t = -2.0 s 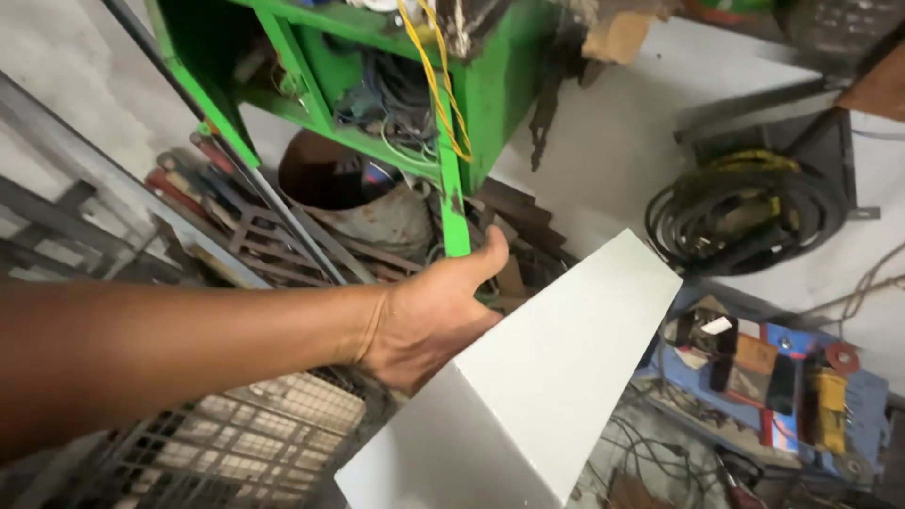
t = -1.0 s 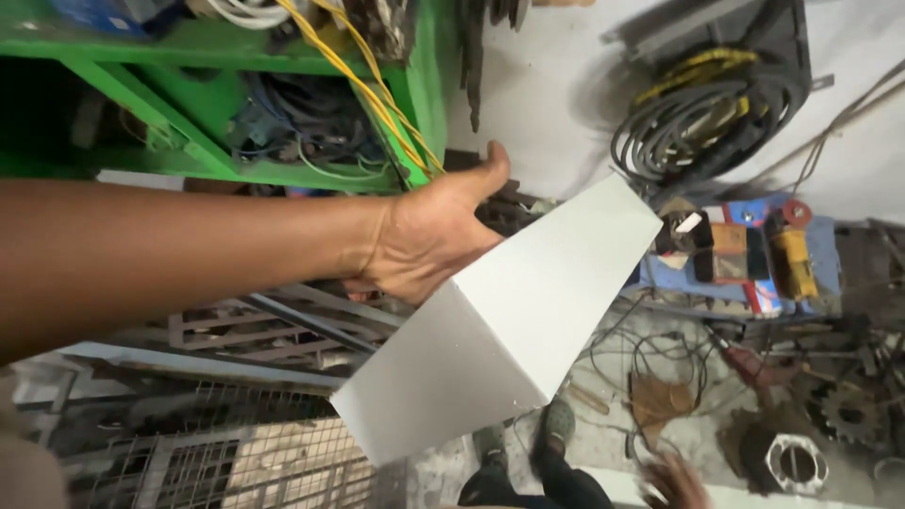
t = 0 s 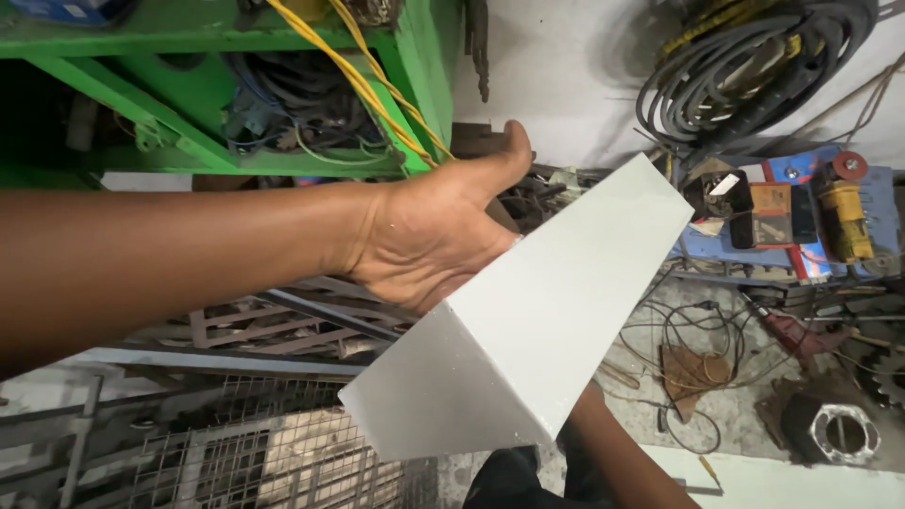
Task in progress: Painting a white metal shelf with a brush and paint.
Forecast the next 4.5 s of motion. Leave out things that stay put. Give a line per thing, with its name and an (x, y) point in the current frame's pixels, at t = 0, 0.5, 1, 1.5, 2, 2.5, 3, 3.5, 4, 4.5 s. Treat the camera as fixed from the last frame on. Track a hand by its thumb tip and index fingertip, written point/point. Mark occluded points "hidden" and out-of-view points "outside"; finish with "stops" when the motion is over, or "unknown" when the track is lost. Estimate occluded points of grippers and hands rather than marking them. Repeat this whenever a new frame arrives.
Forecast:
white angled sheet-metal piece: (516, 325) (508, 320) (471, 300) (468, 283) (457, 273) (441, 245) (443, 232) (445, 203) (453, 196) (453, 196)
left hand: (515, 124)/(569, 313) (518, 113)/(570, 298) (466, 89)/(516, 262) (466, 78)/(500, 237) (478, 71)/(487, 207) (517, 130)/(507, 164) (519, 105)/(471, 93) (456, 219)/(476, 88) (409, 229)/(488, 111) (406, 198)/(493, 86)
right hand: (528, 319)/(515, 301) (577, 314)/(538, 302) (587, 351)/(564, 348) (599, 360)/(574, 354) (605, 362)/(582, 358) (619, 364)/(596, 357) (620, 368)/(596, 363) (620, 365)/(597, 362) (619, 369)/(596, 364) (617, 372)/(594, 367)

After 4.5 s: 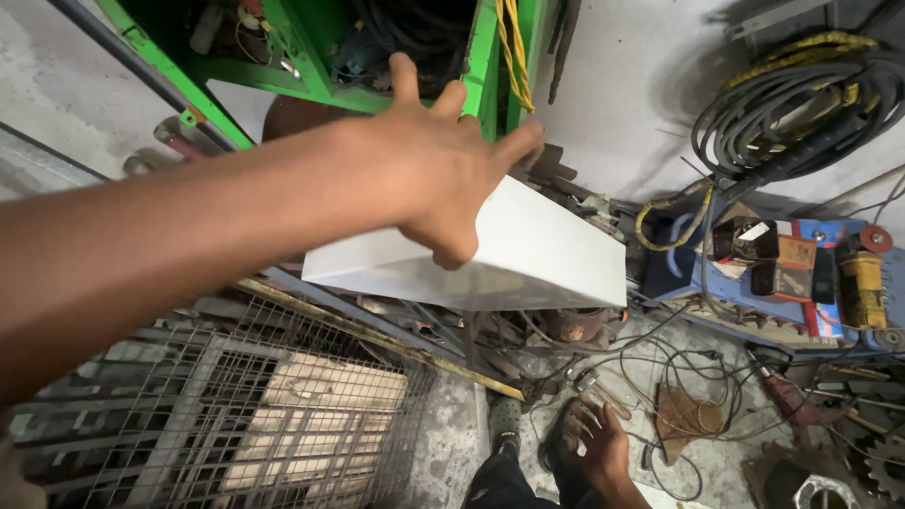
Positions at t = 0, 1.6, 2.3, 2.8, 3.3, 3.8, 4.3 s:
left hand: (423, 263)/(524, 128) outside (503, 491)/(504, 456) unknown
right hand: (607, 406)/(582, 399) outside outside outside outside outside outside

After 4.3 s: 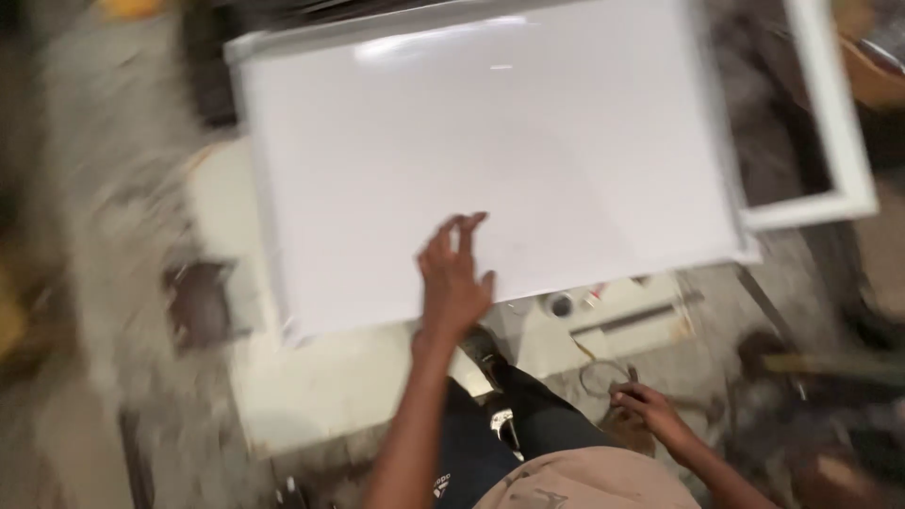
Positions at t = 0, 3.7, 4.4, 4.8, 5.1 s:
open paint can: (560, 304) (629, 252) (571, 159) (530, 167) (508, 141)
red-handled paintbrush: (595, 294) (749, 112) outside outside outside
left hand: (489, 276)/(480, 218) (516, 157)/(502, 124) (579, 191)/(563, 68) (566, 146)/(528, 63) (528, 114)/(516, 28)
right hand: (618, 392)/(612, 393) (653, 243)/(664, 251) (635, 123)/(659, 146) (648, 122)/(636, 133) (699, 129)/(695, 126)

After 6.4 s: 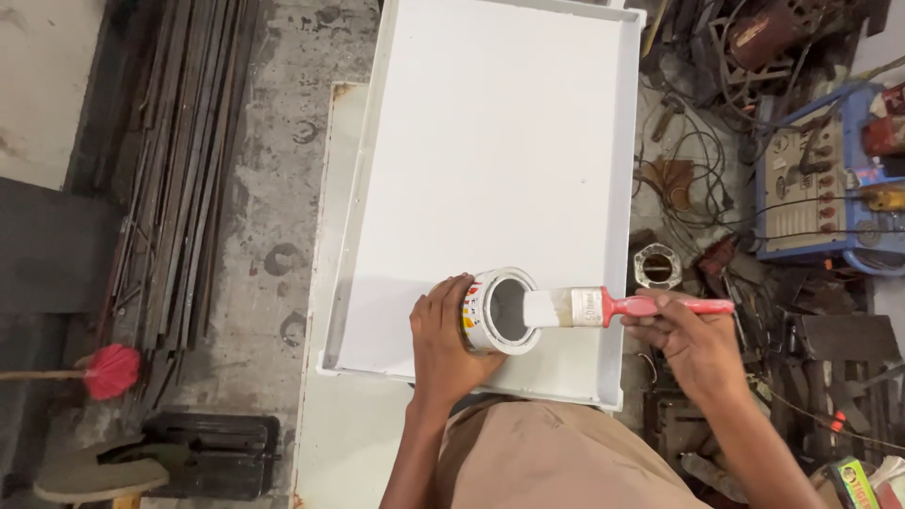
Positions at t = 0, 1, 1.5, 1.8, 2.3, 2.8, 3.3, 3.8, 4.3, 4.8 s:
open paint can: (499, 311) (495, 264) (466, 211) (469, 212) (472, 212) (465, 203) (466, 198) (469, 195) stops
red-handled paintbrush: (626, 307) (682, 258) (688, 184) (654, 220) (637, 230) (649, 129) (613, 194) (602, 274) (681, 87) (653, 128)
left hand: (510, 344)/(468, 278) (520, 303)/(461, 234) (506, 248)/(433, 192) (505, 245)/(433, 190) (507, 243)/(436, 189) (502, 247)/(426, 187) (502, 242)/(433, 187) (501, 241)/(426, 183) (501, 237)/(433, 185) (503, 229)/(439, 179)
right hand: (669, 297)/(649, 296) (718, 266)/(708, 262) (678, 191)/(679, 173) (656, 224)/(650, 215) (634, 231)/(630, 228) (626, 143)/(625, 144) (609, 204)/(607, 200) (593, 271)/(592, 269) (664, 98)/(664, 90) (641, 141)/(639, 136)

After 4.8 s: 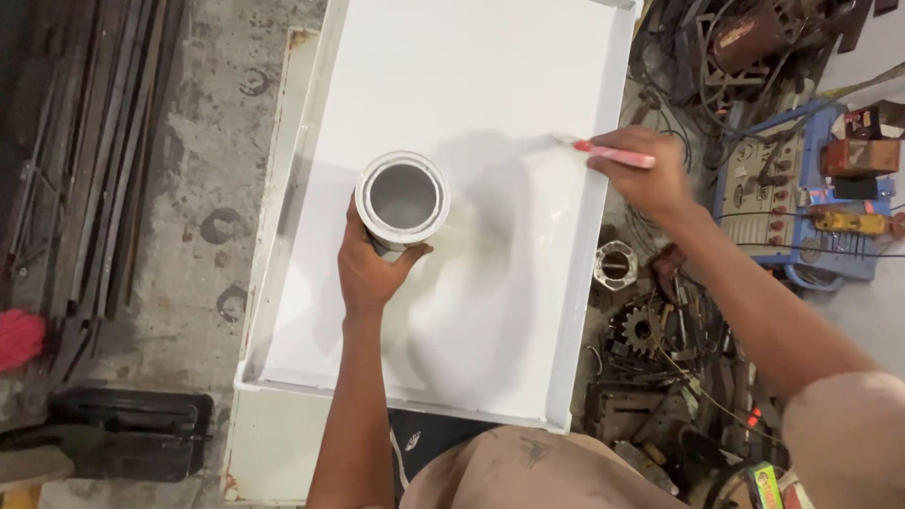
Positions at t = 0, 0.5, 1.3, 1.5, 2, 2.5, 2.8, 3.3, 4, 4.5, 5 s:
open paint can: (403, 201) (404, 196) (409, 193) (406, 192) (411, 189) (412, 191) (407, 192) (409, 193) (411, 183) (405, 191) (442, 257)
red-handled paintbrush: (601, 150) (560, 217) (546, 313) (574, 233) (568, 306) (624, 95) (569, 369) (584, 286) (586, 437) (546, 425) (478, 295)
left hand: (434, 244)/(366, 183) (434, 242)/(367, 180) (436, 242)/(364, 176) (438, 242)/(364, 177) (438, 239)/(361, 174) (439, 243)/(362, 176) (436, 242)/(360, 177) (437, 246)/(363, 181) (437, 236)/(361, 170) (436, 244)/(359, 171) (437, 281)/(413, 205)
right hand: (587, 162)/(586, 156) (546, 218)/(542, 219) (543, 299)/(533, 298) (558, 242)/(574, 245) (567, 309)/(570, 298) (604, 99)/(614, 113) (565, 360)/(575, 358) (576, 293)/(578, 292) (565, 439)/(563, 413) (542, 416)/(546, 400) (460, 288)/(466, 270)

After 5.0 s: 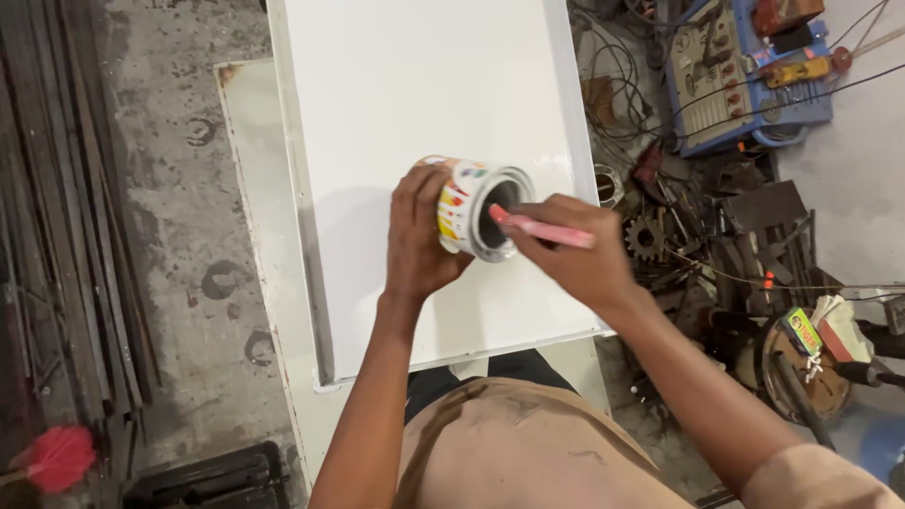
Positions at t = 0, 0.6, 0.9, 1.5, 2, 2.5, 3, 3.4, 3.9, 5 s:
open paint can: (481, 211) (493, 217) (488, 214) (462, 189) (464, 181) (473, 168) (466, 171) (461, 169) (453, 173) (444, 168)
red-handled paintbrush: (534, 228) (624, 218) (647, 218) (661, 313) (562, 340) (584, 340) (572, 327) (674, 277) (627, 277) (438, 344)
left hand: (480, 237)/(442, 170) (482, 261)/(459, 180) (488, 258)/(456, 179) (481, 243)/(429, 173) (478, 240)/(424, 160) (481, 232)/(427, 152) (479, 225)/(423, 150) (475, 230)/(418, 158) (472, 233)/(417, 160) (334, 202)/(320, 139)
right hand: (515, 227)/(515, 209) (632, 206)/(623, 209) (665, 206)/(649, 207) (664, 306)/(656, 305) (554, 334)/(548, 328) (588, 333)/(583, 330) (561, 318)/(555, 317) (654, 280)/(655, 286) (617, 284)/(620, 290) (442, 367)/(433, 354)

